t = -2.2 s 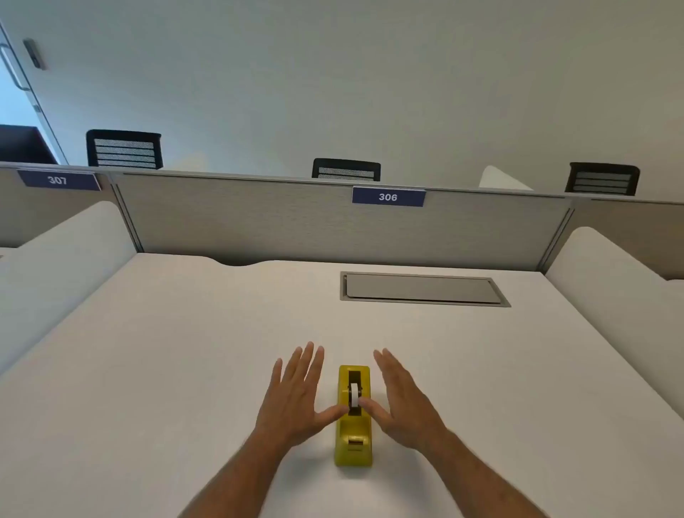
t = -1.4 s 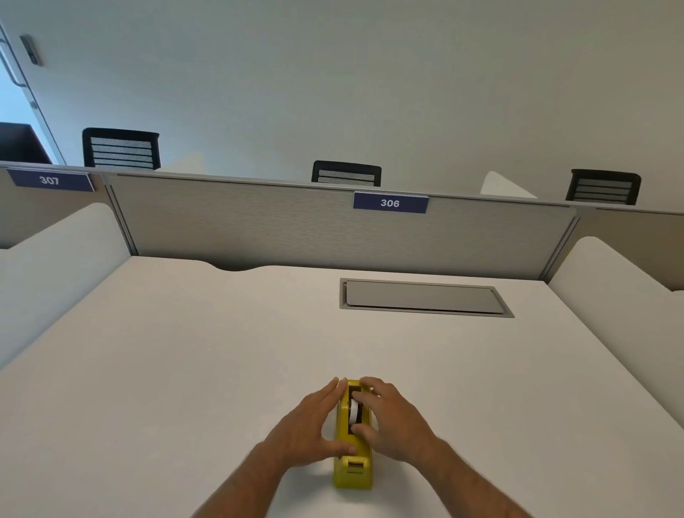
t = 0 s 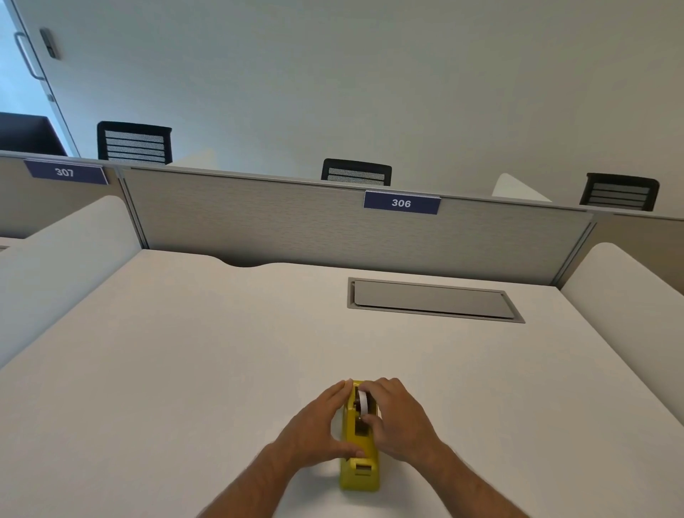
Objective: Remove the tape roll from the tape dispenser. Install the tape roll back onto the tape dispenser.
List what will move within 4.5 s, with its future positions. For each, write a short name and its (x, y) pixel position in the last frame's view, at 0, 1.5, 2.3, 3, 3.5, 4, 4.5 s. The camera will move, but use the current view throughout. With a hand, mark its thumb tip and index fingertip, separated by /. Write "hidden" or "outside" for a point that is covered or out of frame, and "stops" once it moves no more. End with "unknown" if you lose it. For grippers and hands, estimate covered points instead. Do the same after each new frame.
thin white tape roll: (363, 403) (365, 400) (370, 389) (382, 393) (413, 406) (414, 413) (413, 412)
black tape spindle: hidden (364, 405) (370, 395) (360, 390) stops
left hand: (369, 452)/(352, 378) (362, 401)/(378, 390) (365, 397)/(377, 379) (365, 402)/(364, 377) (366, 400)/(362, 377) (371, 406)/(367, 382) (372, 405)/(366, 383)
right hand: (360, 411)/(357, 380) (368, 405)/(358, 397) (372, 392)/(364, 392) (384, 390)/(377, 380) (427, 413)/(422, 413) (423, 417)/(430, 424) (388, 434)/(421, 415)

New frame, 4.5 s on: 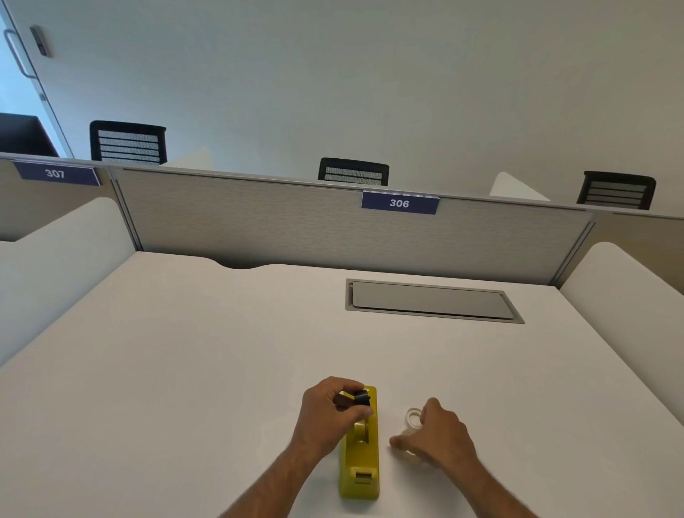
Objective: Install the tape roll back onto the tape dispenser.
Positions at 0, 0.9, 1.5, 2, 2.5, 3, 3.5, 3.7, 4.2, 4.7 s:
black tape spindle: (359, 398) (367, 397) (370, 395) (376, 395) (372, 396) (372, 398) (369, 399) (369, 399) (373, 397) (363, 398)
cream translucent tape roll: (409, 446) (380, 398) (379, 397) (378, 395) (373, 395) (372, 397) (370, 399) (370, 398) (374, 396) (364, 397)
left hand: (372, 412)/(366, 389) (368, 406)/(369, 382) (366, 401)/(372, 379) (373, 398)/(370, 385) (373, 403)/(365, 386) (372, 406)/(363, 394) (371, 407)/(362, 397) (372, 407)/(362, 397) (375, 403)/(366, 390) (363, 398)/(354, 386)
right hand: (388, 440)/(422, 420) (375, 408)/(375, 388) (370, 411)/(379, 389) (384, 385)/(369, 381) (374, 397)/(366, 387) (373, 397)/(366, 388) (369, 397)/(364, 390) (369, 396)/(364, 390) (373, 399)/(369, 387) (373, 400)/(371, 386)

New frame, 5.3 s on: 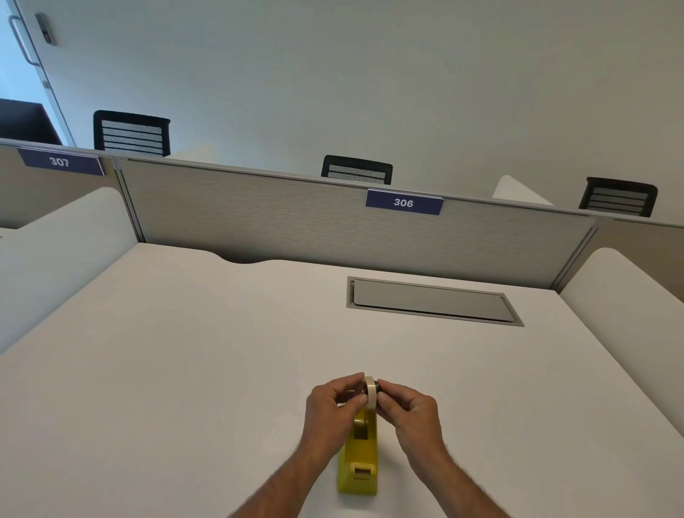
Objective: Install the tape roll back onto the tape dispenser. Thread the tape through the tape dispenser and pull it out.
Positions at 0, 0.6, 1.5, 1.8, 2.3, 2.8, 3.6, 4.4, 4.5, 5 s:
cream translucent tape roll: (371, 393) (369, 394) (361, 408) (362, 409) stops
left hand: (363, 397)/(362, 373) (361, 397)/(360, 373) (352, 411)/(353, 376) (355, 406)/(352, 373) (365, 425)/(350, 380) (373, 452)/(355, 381) (368, 418)/(363, 388) (370, 437)/(364, 395) stops
right hand: (378, 399)/(374, 382) (373, 402)/(371, 391) (368, 416)/(363, 401) (367, 413)/(363, 402) (368, 420)/(367, 397) (357, 426)/(356, 395) (362, 408)/(359, 413) (361, 405)/(358, 407) (359, 408)/(356, 406) (358, 418)/(355, 409)

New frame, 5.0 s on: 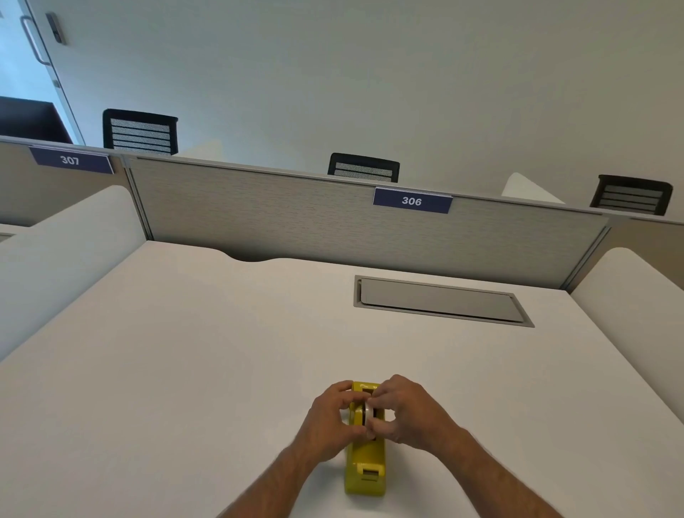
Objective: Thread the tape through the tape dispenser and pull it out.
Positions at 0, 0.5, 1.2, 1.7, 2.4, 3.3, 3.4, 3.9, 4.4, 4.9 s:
right hand: (366, 419)/(363, 409) (367, 407)/(364, 404) (367, 405)/(362, 404) (366, 417)/(364, 405) (367, 407)/(364, 399) (367, 405)/(364, 404) (366, 403)/(364, 402) (365, 425)/(364, 403) (367, 403)/(365, 404) (367, 421)/(365, 402)

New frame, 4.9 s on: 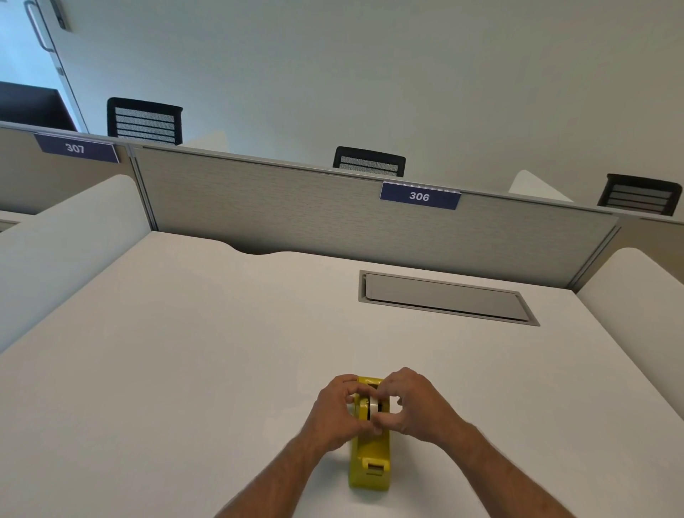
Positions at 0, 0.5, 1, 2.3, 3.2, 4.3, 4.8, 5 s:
right hand: (373, 416)/(371, 397) (373, 406)/(371, 403) (371, 413)/(370, 397) (370, 403)/(371, 403) (374, 396)/(370, 394) (373, 395)/(375, 395) (372, 381)/(375, 380) (373, 380)/(376, 380)

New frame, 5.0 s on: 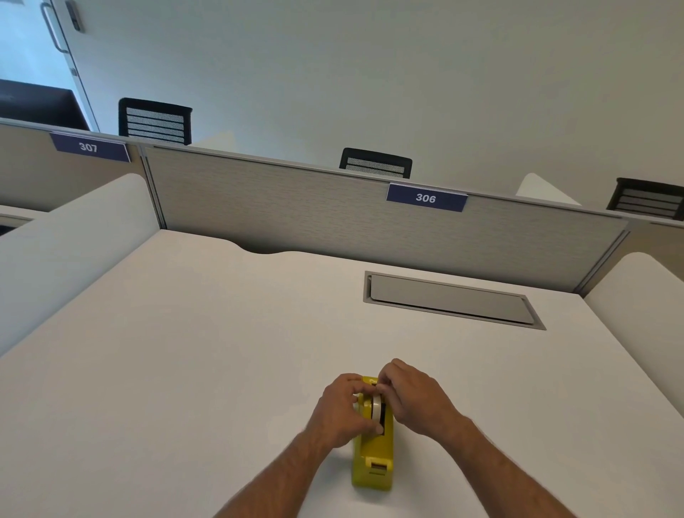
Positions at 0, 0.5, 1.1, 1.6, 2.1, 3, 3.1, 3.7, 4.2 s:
left hand: (387, 433)/(380, 392) (386, 434)/(379, 392) (387, 435)/(382, 396) (387, 436)/(380, 393) (387, 436)/(379, 387) (377, 455)/(371, 372) stops
right hand: (378, 380)/(380, 380) (379, 381)/(381, 383) (377, 401)/(375, 396) (376, 393)/(376, 394) (376, 392)/(378, 393) (380, 426)/(381, 427) (380, 429)/(381, 428) (384, 458)/(389, 460) (385, 473)/(392, 477)

